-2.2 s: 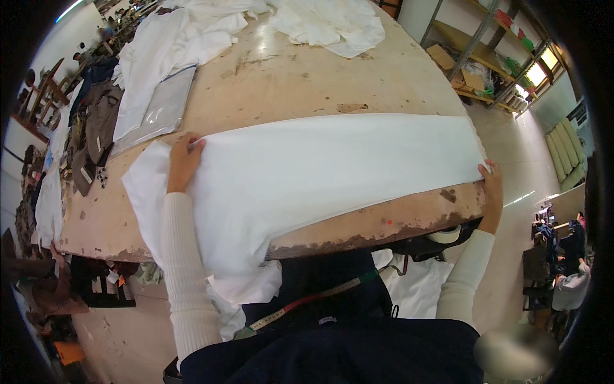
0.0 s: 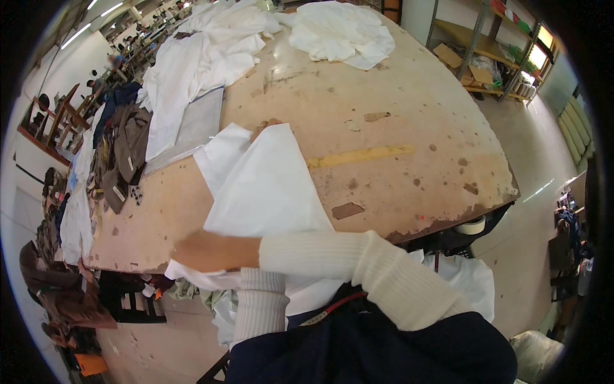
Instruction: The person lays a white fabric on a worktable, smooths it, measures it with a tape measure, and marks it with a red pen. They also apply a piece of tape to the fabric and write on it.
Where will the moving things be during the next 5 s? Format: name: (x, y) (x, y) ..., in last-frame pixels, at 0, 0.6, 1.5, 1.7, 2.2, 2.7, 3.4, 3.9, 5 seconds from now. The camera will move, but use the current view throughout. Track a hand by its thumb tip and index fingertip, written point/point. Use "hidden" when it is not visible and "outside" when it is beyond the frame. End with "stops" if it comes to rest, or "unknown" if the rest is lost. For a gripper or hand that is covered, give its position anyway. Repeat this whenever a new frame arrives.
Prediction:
white shirt: (264, 197) (331, 167) (336, 171) (335, 170) (336, 167) (333, 170) (330, 183) (351, 38) (296, 151)
left hand: (292, 200)/(288, 191) (274, 124)/(272, 119) (348, 206)/(346, 199) (347, 206)/(345, 201) (350, 209)/(346, 203) (353, 211)/(347, 199) (300, 95)/(301, 106) (205, 124)/(214, 119) (291, 204)/(291, 198)
right hand: (188, 260)/(185, 254) (484, 170)/(494, 165) (368, 212)/(363, 204) (369, 210)/(360, 200) (371, 209)/(361, 200) (365, 202)/(366, 195) (339, 234)/(322, 196) (407, 69)/(405, 47) (312, 199)/(305, 193)

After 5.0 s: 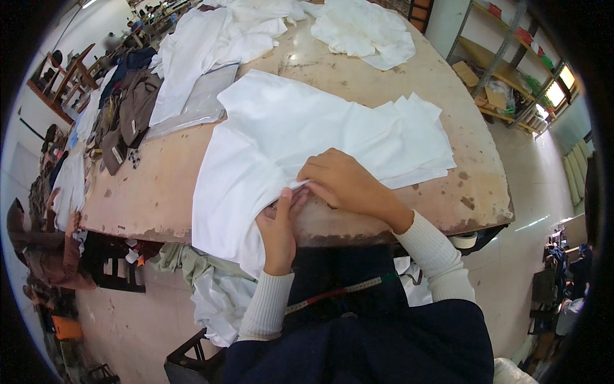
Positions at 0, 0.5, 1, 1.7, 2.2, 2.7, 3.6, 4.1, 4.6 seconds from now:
white shirt: (302, 139) (317, 145) (330, 152) (347, 139) (334, 146) (332, 162) (353, 222) (344, 230) (339, 229)
left hand: (288, 190)/(290, 184) (275, 209)/(281, 194) (265, 215)/(269, 200) (262, 214)/(263, 199) (262, 214)/(265, 200) (224, 229)/(226, 211) (177, 201)/(182, 184) (162, 213)/(166, 196) (162, 217)/(165, 199)
right hand: (310, 188)/(304, 181) (351, 182)/(352, 176) (444, 166)/(444, 161) (421, 46)/(420, 39) (440, 143)/(438, 138) (439, 160)/(440, 156) (478, 191)/(483, 186) (476, 210)/(485, 193) (460, 214)/(467, 200)

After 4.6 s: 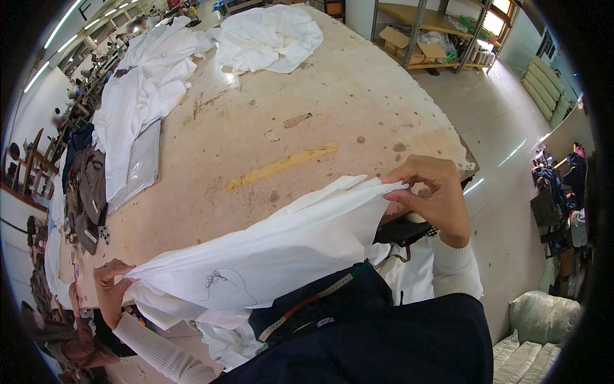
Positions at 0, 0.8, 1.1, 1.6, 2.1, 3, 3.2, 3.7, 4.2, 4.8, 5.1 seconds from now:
white shirt: (269, 254) (271, 255) (282, 248) (312, 239) (271, 245) (245, 134) (244, 134) (240, 102) (198, 169) (270, 275) (164, 19)
left hand: (135, 284)/(131, 269) (132, 285)/(129, 270) (161, 286)/(158, 271) (219, 279)/(204, 280) (164, 258)/(157, 261) (194, 178)/(195, 173) (268, 183)/(263, 168) (155, 115)/(155, 99) (34, 166)/(30, 142) (178, 208)/(191, 192) unknown
right hand: (389, 199)/(391, 182) (391, 209)/(392, 196) (412, 151)/(412, 146) (435, 111)/(429, 106) (430, 139)/(427, 134) (375, 106)/(373, 94) (330, 141)/(327, 135) (339, 64)/(344, 57) (396, 98)/(390, 83) (364, 184)/(355, 182) outside

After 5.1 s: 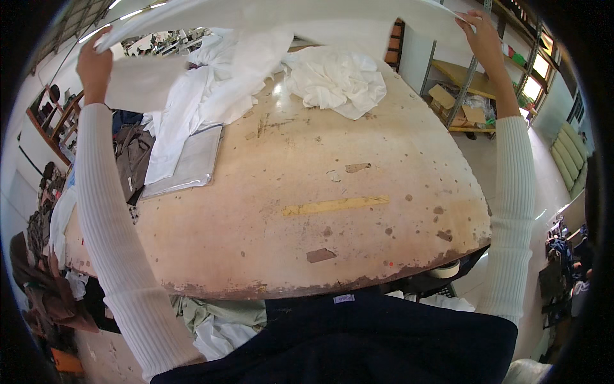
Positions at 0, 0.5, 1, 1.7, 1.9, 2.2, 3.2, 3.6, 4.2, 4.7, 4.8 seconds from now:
white shirt: (264, 34) (318, 149) (327, 194) (313, 203) (313, 206) (301, 212) (347, 213) (335, 202) (353, 208) (331, 218) (332, 223)
left hand: (98, 55)/(104, 31) (174, 294)/(178, 254) (273, 291)/(271, 274) (263, 301)/(257, 281) (269, 305)/(261, 283) (262, 304)/(255, 286) (238, 225)/(237, 208) (251, 197)/(248, 180) (310, 299)/(328, 285) (251, 257)/(251, 238) (248, 255)/(248, 236)
right hand: (457, 24)/(455, 16) (467, 181)/(462, 166) (442, 234)/(439, 222) (216, 215)/(207, 213) (204, 229)/(206, 225) (202, 229)/(204, 227) (428, 211)/(436, 192) (420, 186)/(426, 169) (457, 231)/(460, 220) (443, 223)/(446, 212) (435, 215)/(438, 198)

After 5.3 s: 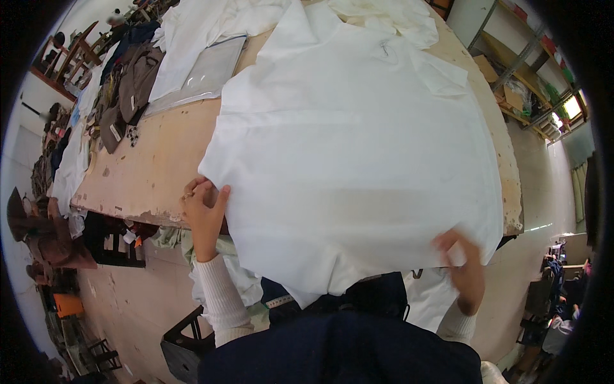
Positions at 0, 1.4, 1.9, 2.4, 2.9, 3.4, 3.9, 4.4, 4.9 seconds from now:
multicolored tape measure: (280, 301) (440, 288) (397, 230) (356, 181) (329, 208) (335, 215) (332, 226) (344, 184) (359, 237)
left hand: (222, 187)/(209, 185) (377, 265)/(394, 252) (402, 297)/(416, 294) (363, 298)/(388, 292) (232, 196)/(217, 172) (229, 192)/(213, 163) (218, 180)/(208, 179) (204, 181)/(196, 181) (200, 183)/(192, 185)
right hand: (442, 255)/(439, 250) (533, 360)/(529, 361) (399, 184)/(355, 200) (336, 79)/(329, 87) (247, 149)/(255, 160) (252, 166)/(258, 176) (257, 169)/(260, 174) (444, 193)/(433, 195) (492, 267)/(484, 269)

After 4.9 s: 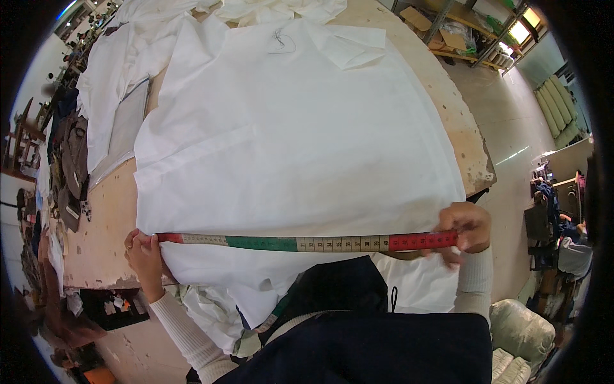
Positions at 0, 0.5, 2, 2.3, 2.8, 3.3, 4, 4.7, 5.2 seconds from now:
multicolored tape measure: (307, 245) (339, 181) (352, 154) (384, 318) (307, 303) stops
roll of masking tape: hidden hidden hidden hidden hidden hidden (339, 204) (260, 207) (252, 217)
left hand: (152, 237)/(147, 241) (150, 236)/(142, 236) (288, 257)/(278, 228) (249, 353)/(247, 340) (185, 327)/(180, 319) (223, 168)/(224, 160) (277, 220)/(291, 187) (268, 239)/(269, 229) (280, 258)/(255, 203)
right hand: (458, 250)/(450, 251) (462, 143)/(466, 152) (434, 167)/(409, 153) (523, 254)/(540, 224) (474, 226)/(480, 215) (439, 226)/(434, 216) (383, 215)/(373, 197) (294, 255)/(278, 248) (278, 245)/(269, 222)

